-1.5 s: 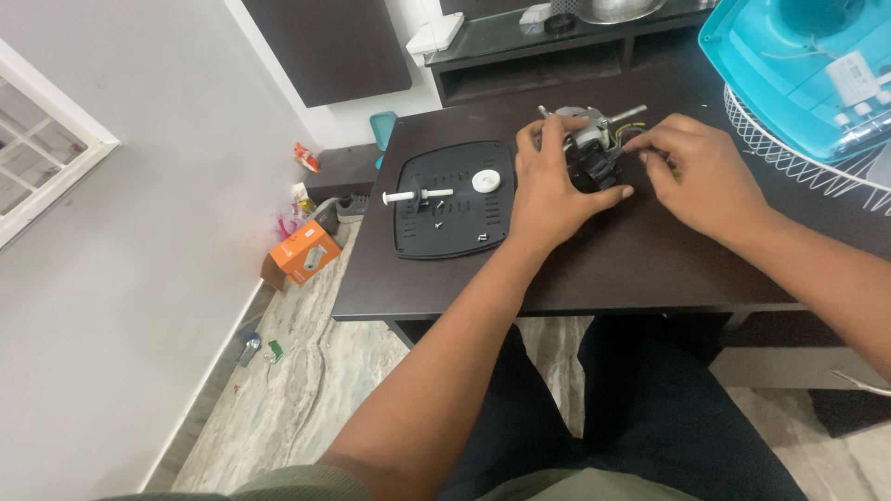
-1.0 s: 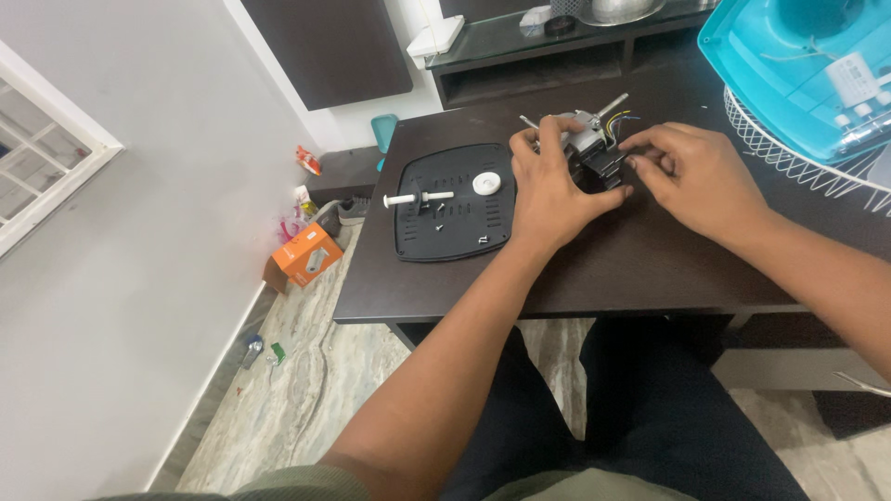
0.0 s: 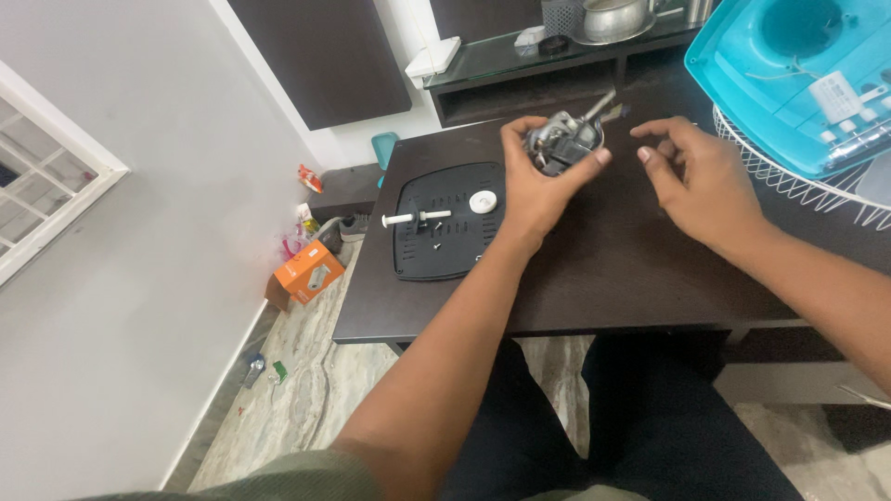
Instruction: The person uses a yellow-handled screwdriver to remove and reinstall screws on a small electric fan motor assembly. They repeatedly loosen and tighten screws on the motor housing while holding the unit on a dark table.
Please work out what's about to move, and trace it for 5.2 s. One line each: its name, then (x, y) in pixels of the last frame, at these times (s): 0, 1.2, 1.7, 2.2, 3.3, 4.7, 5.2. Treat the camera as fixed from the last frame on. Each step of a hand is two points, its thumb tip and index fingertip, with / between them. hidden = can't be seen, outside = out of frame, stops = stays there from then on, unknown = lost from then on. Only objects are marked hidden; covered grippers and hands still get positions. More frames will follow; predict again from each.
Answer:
left hand: (603, 158)/(544, 124) (613, 153)/(552, 125) (611, 151)/(550, 124) (597, 144)/(543, 124) (599, 153)/(550, 120) (625, 170)/(579, 119) (609, 165)/(554, 113)
right hand: (643, 157)/(639, 133) (661, 146)/(661, 130) (619, 188)/(609, 128) (590, 169)/(585, 130) (591, 174)/(597, 139) (580, 143)/(597, 105) (589, 158)/(608, 114)

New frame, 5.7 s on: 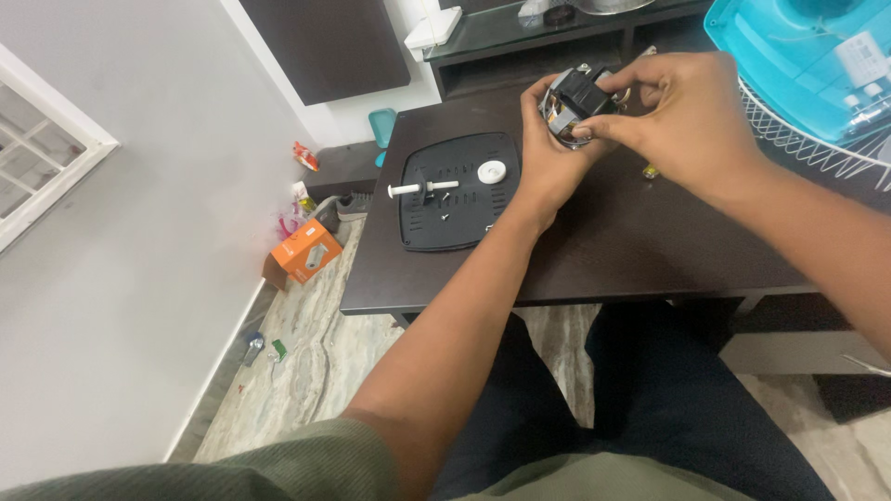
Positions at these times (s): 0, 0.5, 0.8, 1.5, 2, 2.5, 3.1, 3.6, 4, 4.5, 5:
left hand: (621, 135)/(563, 79) (612, 137)/(561, 83) (609, 143)/(559, 84) (597, 105)/(554, 82) (601, 112)/(551, 83) (598, 112)/(545, 84) (612, 124)/(549, 84) (613, 125)/(552, 86) (615, 126)/(553, 85) (625, 135)/(557, 83) (629, 141)/(560, 84)
right hand: (588, 128)/(608, 83) (575, 140)/(602, 95) (580, 138)/(604, 95) (596, 126)/(608, 95) (608, 140)/(625, 98) (681, 124)/(664, 125) (678, 99)/(653, 96) (671, 109)/(658, 99) (666, 97)/(657, 86) (644, 68)/(645, 69) (622, 93)/(621, 81)

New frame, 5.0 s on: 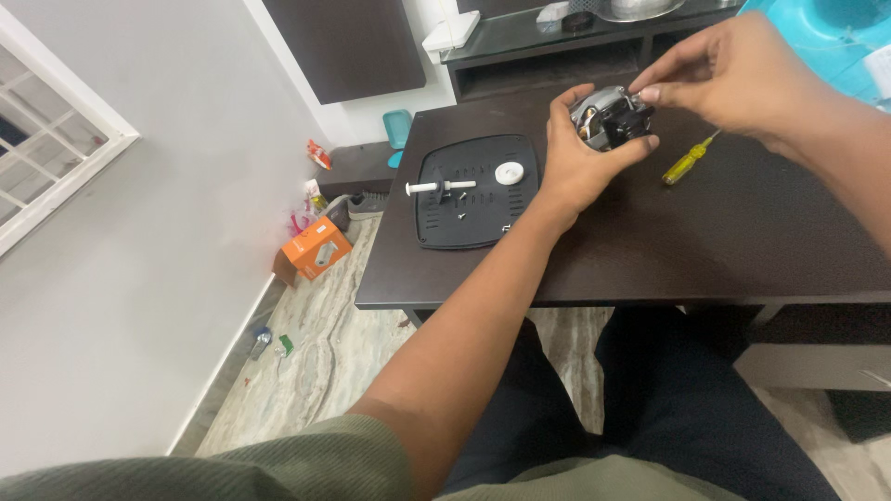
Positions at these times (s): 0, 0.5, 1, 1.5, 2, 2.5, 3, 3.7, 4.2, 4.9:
yellow-handled screwdriver: (691, 157) (691, 157) (691, 157) (691, 157) (680, 150) (731, 106) (706, 120) (707, 116) (683, 122) (709, 116)
left hand: (652, 147)/(582, 90) (656, 153)/(586, 88) (656, 158)/(588, 90) (651, 151)/(580, 89) (647, 145)/(574, 89) (653, 159)/(585, 92) (653, 162)/(588, 92) stops
right hand: (646, 99)/(645, 88) (645, 114)/(645, 101) (645, 116)/(645, 101) (652, 100)/(655, 112) (679, 184)/(696, 163) (713, 111)/(711, 98) (682, 130)/(683, 110) (687, 122)/(686, 103) (684, 108)/(695, 114) (687, 122)/(707, 106)

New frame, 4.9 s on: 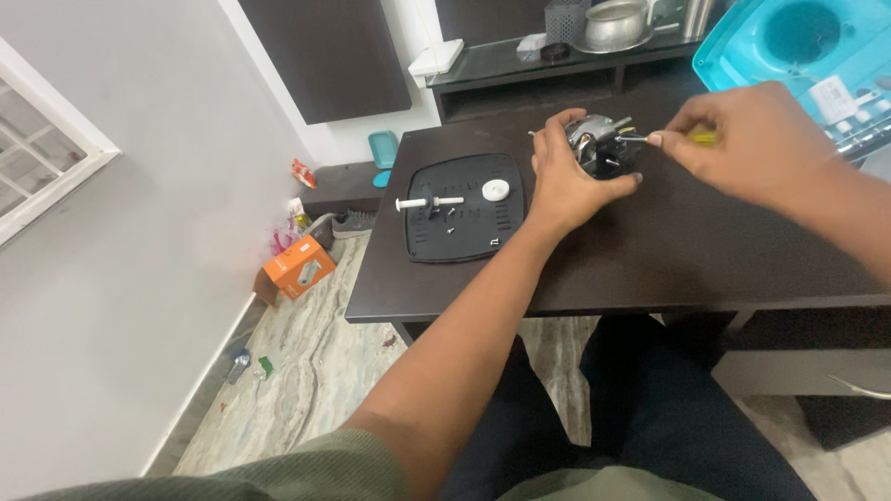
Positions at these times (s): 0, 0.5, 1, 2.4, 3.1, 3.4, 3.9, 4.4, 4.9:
yellow-handled screwdriver: (682, 138) (670, 145) (678, 151) (696, 166) (693, 168) (691, 168) (690, 165) (682, 167) (673, 165)
left hand: (634, 185)/(576, 115) (634, 187)/(579, 114) (635, 189)/(582, 112) (635, 204)/(595, 119) stops
right hand: (661, 144)/(678, 130) (674, 159)/(695, 148) (675, 162)/(690, 146) (674, 175)/(699, 156) (683, 184)/(703, 159) (681, 184)/(701, 150) (683, 171)/(704, 168) (672, 170)/(690, 156) (663, 179)/(679, 156)

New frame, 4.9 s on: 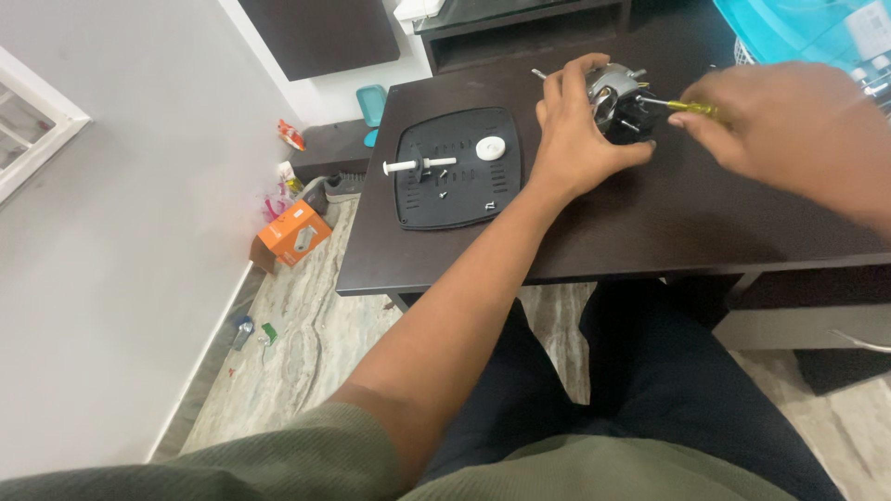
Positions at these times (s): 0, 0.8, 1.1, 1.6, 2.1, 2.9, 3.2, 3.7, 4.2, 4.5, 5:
small electric fan motor: (620, 102) (619, 110) (622, 112) (627, 118) (629, 114) (631, 114) (629, 113) (631, 111) (627, 112) stops
yellow-handled screwdriver: (689, 106) (676, 125) (677, 119) (707, 125) (680, 114) (697, 121) (694, 118) (705, 123) (705, 121) (709, 116) (667, 107)
left hand: (645, 151)/(600, 54) (640, 169)/(621, 79) (643, 171)/(623, 77) (649, 165)/(621, 77) (652, 163)/(626, 73) (663, 162)/(626, 72) (652, 168)/(625, 75) (651, 166)/(627, 74) (649, 164)/(625, 75) (644, 160)/(620, 73) (644, 171)/(616, 64)
right hand: (676, 123)/(695, 97) (692, 122)/(679, 148) (695, 118)/(693, 138) (690, 139)/(696, 110) (694, 143)/(694, 111) (699, 139)/(693, 109) (695, 139)/(695, 114) (689, 130)/(695, 113) (688, 125)/(696, 116) (701, 127)/(706, 103) (652, 129)/(662, 88)

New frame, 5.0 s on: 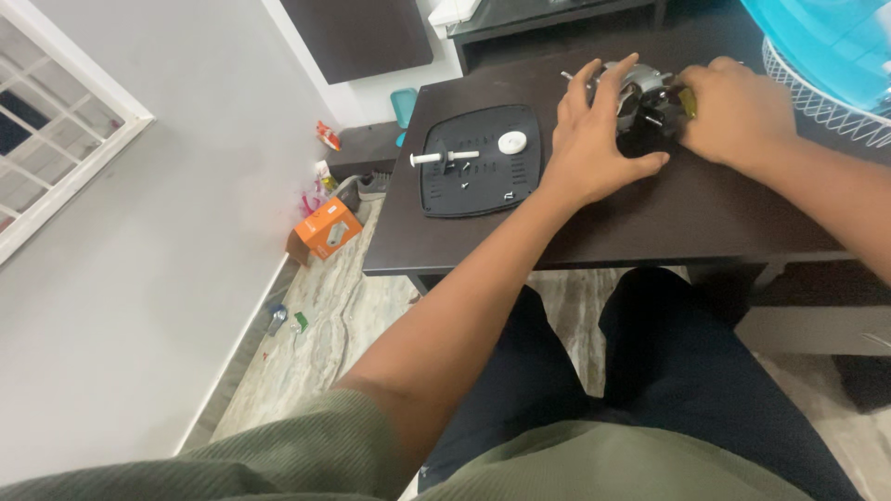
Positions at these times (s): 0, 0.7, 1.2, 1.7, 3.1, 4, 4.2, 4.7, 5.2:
small electric fan motor: (645, 103) (628, 126) (628, 126) (628, 126) (628, 126) (628, 126) (628, 126) (637, 120) (602, 94)
yellow-handled screwdriver: (688, 102) (681, 107) (680, 108) (681, 108) (682, 121) stops
small metal screw: (466, 166) (466, 166) (466, 166) hidden hidden hidden hidden (669, 65) hidden
left hand: (660, 164)/(632, 57) (448, 195)/(449, 172) (454, 183)/(447, 170) (461, 169)/(455, 167) (536, 96)/(531, 94) (654, 79)/(657, 38) (652, 82)/(658, 39) (655, 164)/(615, 61) (643, 106)/(577, 58)
right hand: (672, 124)/(683, 83) (679, 129)/(683, 94) (672, 130)/(681, 95) (672, 129)/(683, 95) (716, 69)/(702, 59) (668, 79)/(671, 85) (665, 80)/(675, 82) (667, 75)/(678, 72) (682, 75)/(697, 75)

